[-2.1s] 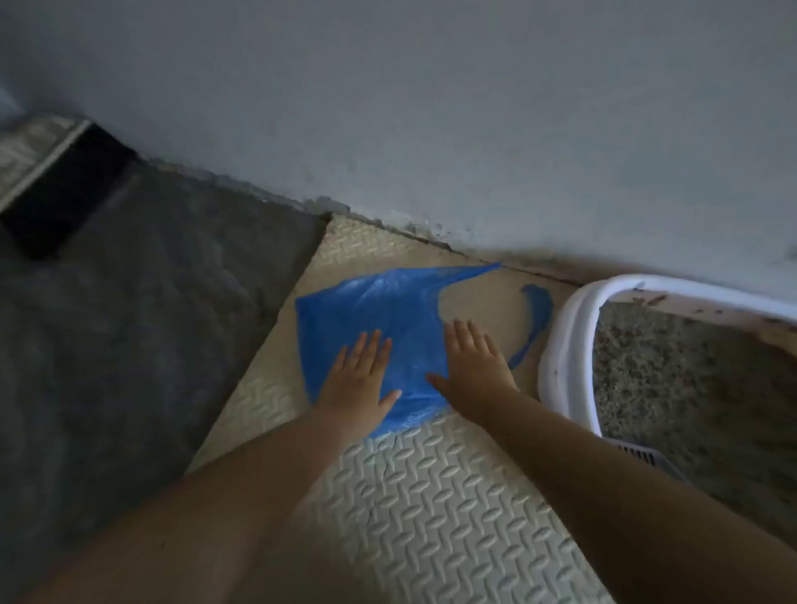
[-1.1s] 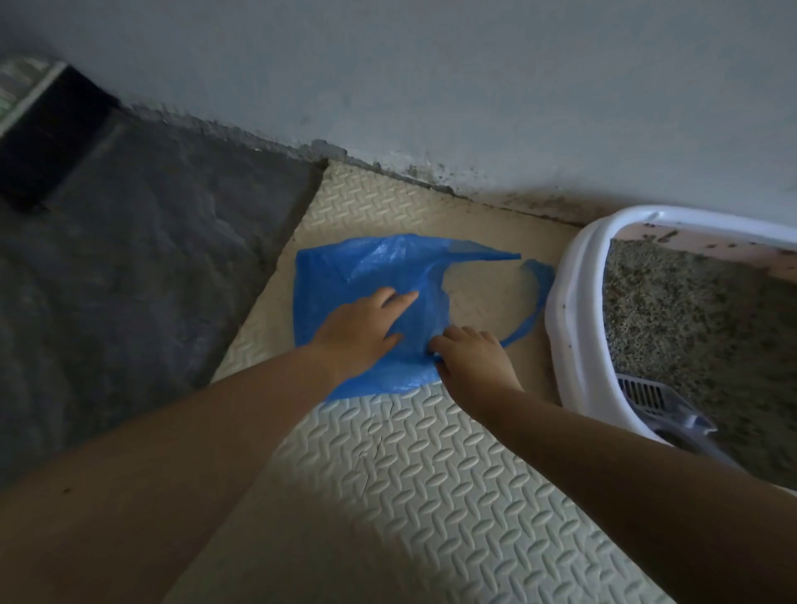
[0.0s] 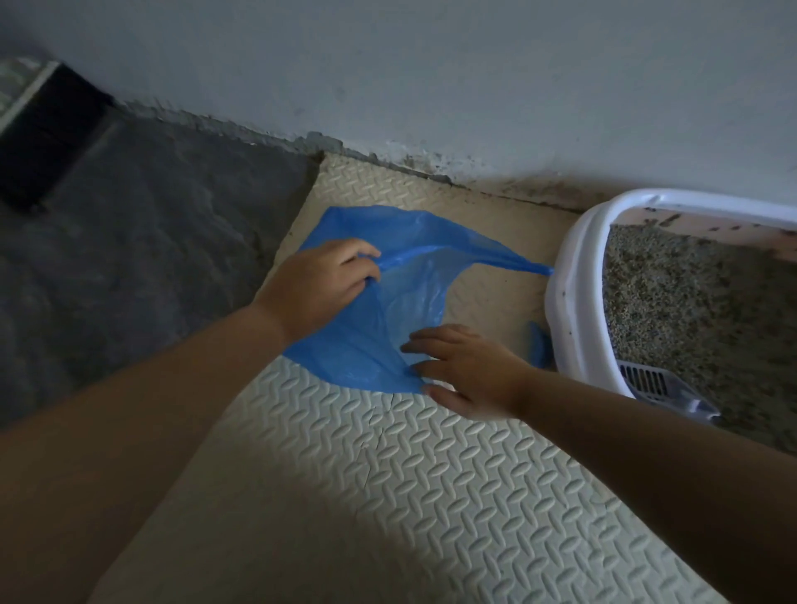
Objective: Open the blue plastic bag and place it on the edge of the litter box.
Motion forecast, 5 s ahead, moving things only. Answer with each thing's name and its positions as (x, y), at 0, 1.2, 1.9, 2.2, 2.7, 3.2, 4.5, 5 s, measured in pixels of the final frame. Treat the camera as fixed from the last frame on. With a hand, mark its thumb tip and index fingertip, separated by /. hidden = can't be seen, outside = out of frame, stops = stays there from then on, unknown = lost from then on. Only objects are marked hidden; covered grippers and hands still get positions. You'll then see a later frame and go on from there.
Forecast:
blue plastic bag: (389, 296) (398, 327) (406, 311) (412, 310) (435, 296) (444, 288) (473, 299) (500, 312)
left hand: (366, 275)/(370, 279) (411, 279)/(396, 259) (375, 269)/(406, 235) (373, 289)/(405, 241) (393, 283)/(416, 223) (422, 293)/(452, 231) (446, 297)/(462, 221) (474, 303)/(488, 229)
right hand: (421, 384)/(415, 373) (414, 355)/(420, 273) (435, 344)/(422, 287) (432, 351)/(426, 283) (458, 291)/(477, 228) (463, 264)/(502, 198) (519, 363)/(511, 359) (542, 408)/(535, 392)

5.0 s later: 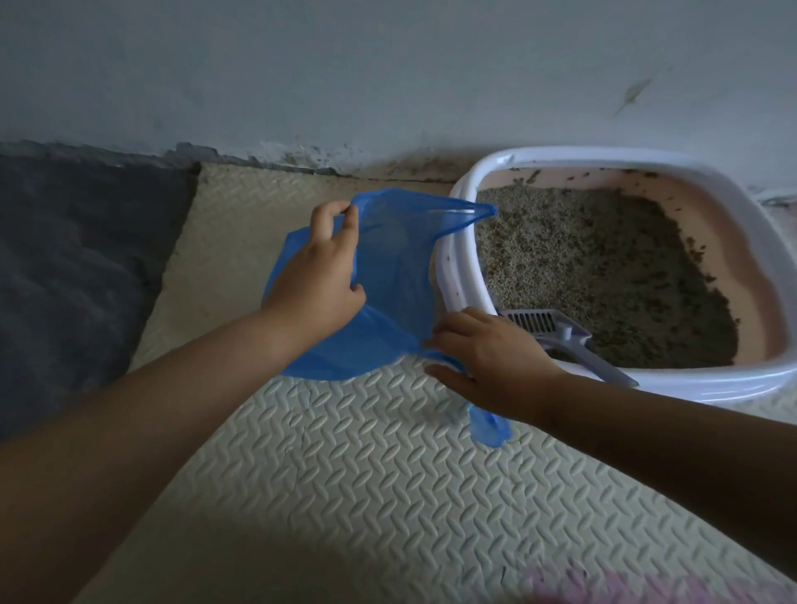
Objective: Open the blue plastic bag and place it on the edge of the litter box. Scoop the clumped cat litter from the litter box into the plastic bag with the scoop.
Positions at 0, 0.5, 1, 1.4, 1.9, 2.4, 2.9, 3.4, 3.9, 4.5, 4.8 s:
blue plastic bag: (380, 286) (411, 289) (402, 273) stops
gray slotted litter scoop: (560, 331) (550, 329) (545, 328) (577, 330) (662, 337) (675, 350) (669, 349) (616, 336) (551, 281) (519, 238) (544, 243)
left hand: (355, 283)/(352, 209) (394, 296)/(404, 227) (453, 292)/(434, 223) (513, 278)/(478, 230) (500, 288)/(474, 235) stops
right hand: (431, 366)/(428, 354) (569, 341)/(580, 311) (575, 337)/(589, 332) (636, 331)/(634, 339) (706, 326)/(734, 333) (716, 335)/(758, 334) (699, 337)/(729, 345) (657, 340)/(672, 350) (590, 288)/(590, 296) (543, 253)/(546, 255) (571, 261)/(572, 262)

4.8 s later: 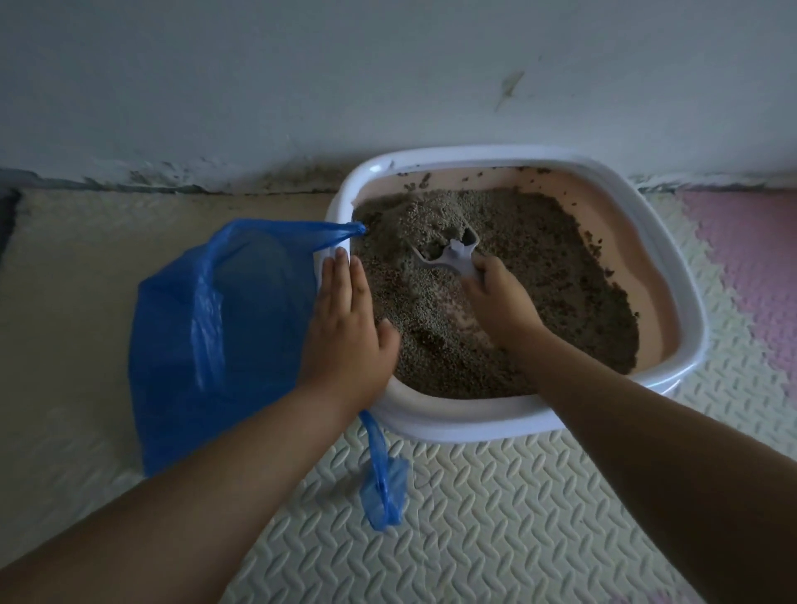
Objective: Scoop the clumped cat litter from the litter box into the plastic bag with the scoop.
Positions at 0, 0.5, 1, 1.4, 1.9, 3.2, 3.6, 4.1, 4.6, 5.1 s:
blue plastic bag: (227, 331) (227, 331) (227, 331) (227, 331) (227, 331) (227, 331) (227, 331) (227, 331) (227, 331) (197, 387)
gray slotted litter scoop: (448, 249) (486, 279) (484, 268) (485, 268) (487, 266) (467, 277) (469, 277) (461, 283) (393, 288) (297, 321)
left hand: (381, 318)/(349, 258) (381, 316)/(350, 257) (382, 316)/(349, 257) (380, 316)/(349, 256) (383, 316)/(350, 256) (382, 316)/(351, 256) (381, 316)/(350, 256) (385, 311)/(350, 252) (228, 336)/(228, 279) (209, 332)/(195, 269)
right hand: (466, 274)/(469, 273) (516, 320)/(516, 313) (505, 318)/(506, 307) (507, 318)/(507, 307) (510, 318)/(508, 306) (503, 325)/(503, 309) (503, 325)/(502, 313) (498, 331)/(495, 316) (448, 335)/(446, 307) (363, 340)/(345, 316)

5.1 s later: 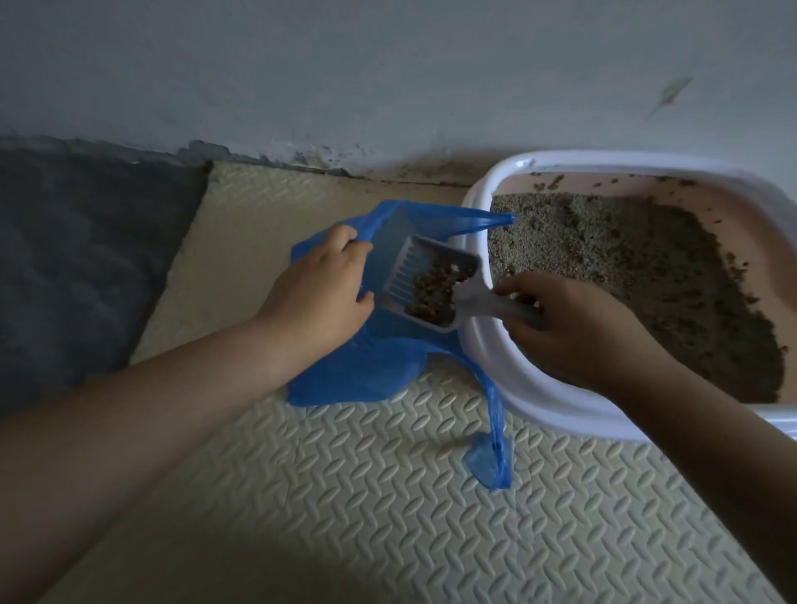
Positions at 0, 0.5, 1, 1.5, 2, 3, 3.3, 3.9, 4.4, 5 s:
blue plastic bag: (374, 326) (366, 322) (369, 323) (379, 325) (390, 284) stops
gray slotted litter scoop: (448, 289) (408, 277) (412, 286) (457, 301) (632, 325) (585, 350) (540, 293) (528, 246) (589, 255) (583, 261)
left hand: (373, 287)/(368, 234) (353, 295)/(352, 232) (355, 294)/(355, 230) (381, 288)/(383, 232) (516, 299)/(507, 243) (505, 288)/(476, 229) (502, 288)/(477, 229) stops
right hand: (508, 315)/(491, 292) (462, 305)/(436, 287) (470, 307)/(445, 289) (524, 329)/(514, 308) (695, 351)/(693, 343) (616, 362)/(624, 369) (571, 314)/(576, 334) (547, 273)/(549, 289) (615, 300)/(619, 331) (616, 307)/(620, 338)

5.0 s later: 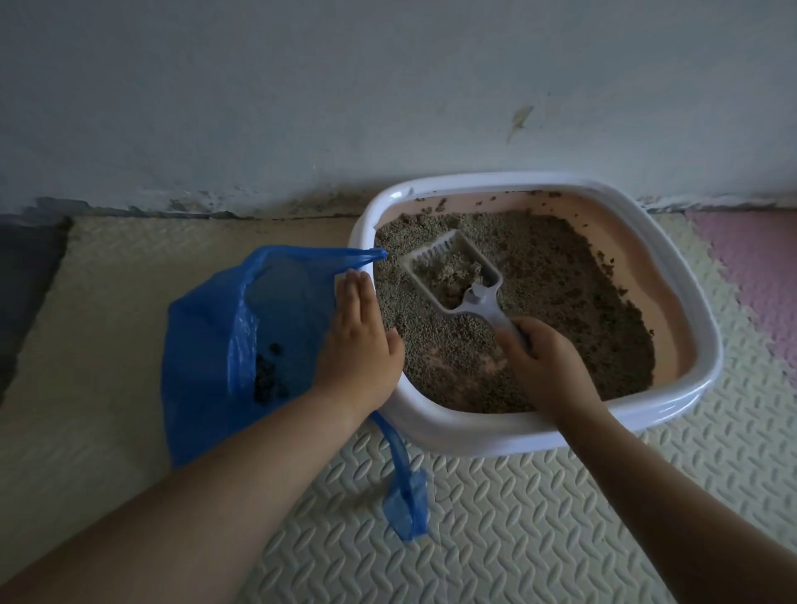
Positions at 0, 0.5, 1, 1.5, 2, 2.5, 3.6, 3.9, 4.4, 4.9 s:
blue plastic bag: (254, 349) (254, 349) (254, 349) (254, 349) (254, 349) (254, 349) (242, 385) (238, 382) (242, 381) (275, 373)
gray slotted litter scoop: (463, 284) (472, 278) (479, 270) (460, 284) (455, 292) (460, 295) (273, 339) (262, 337) (275, 367) (394, 325)
left hand: (389, 322)/(359, 265) (390, 323)/(360, 266) (391, 324)/(359, 267) (391, 322)/(360, 266) (391, 323)/(360, 267) (393, 333)/(375, 269) (203, 356)/(205, 292) (194, 355)/(194, 291) (203, 350)/(200, 286) (268, 322)/(264, 271)
right hand: (498, 325)/(507, 353) (502, 324)/(511, 353) (503, 321)/(508, 347) (498, 332)/(496, 334) (497, 338)/(497, 336) (503, 344)/(499, 345) (323, 351)/(317, 335) (355, 381)/(319, 347) (343, 374)/(317, 352) (461, 363)/(450, 346)

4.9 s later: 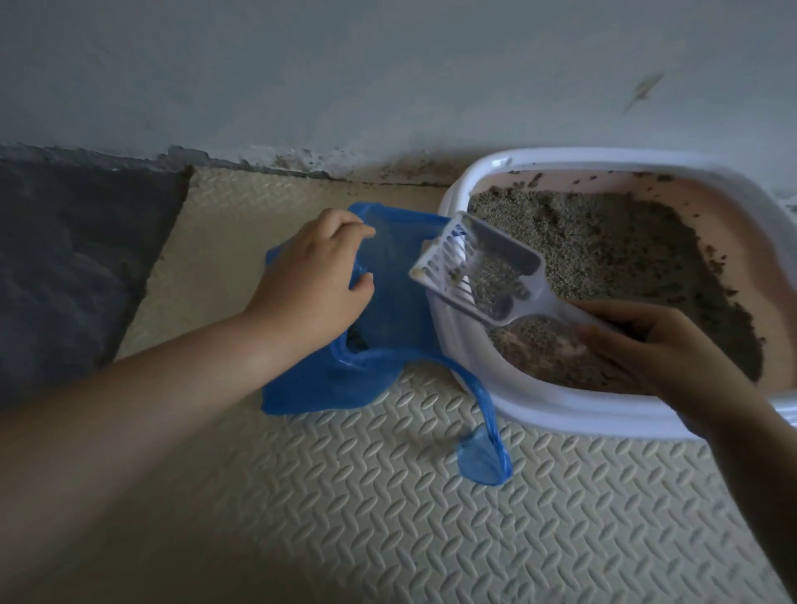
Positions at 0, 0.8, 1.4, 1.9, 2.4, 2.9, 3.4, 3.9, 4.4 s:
blue plastic bag: (367, 318) (352, 289) stops
gray slotted litter scoop: (498, 280) (537, 327) (504, 248) (509, 245) (571, 251) (572, 250) (567, 250) (544, 265) (510, 230)
left hand: (371, 267)/(371, 220) (480, 280)/(462, 229) stops
right hand: (566, 324)/(554, 308) (568, 343)/(580, 371) (521, 273)/(521, 285) (526, 270)/(527, 293) (591, 290)/(595, 328) (594, 300)/(603, 340) (598, 300)/(606, 340) (577, 305)/(573, 286) (536, 236)/(532, 251)

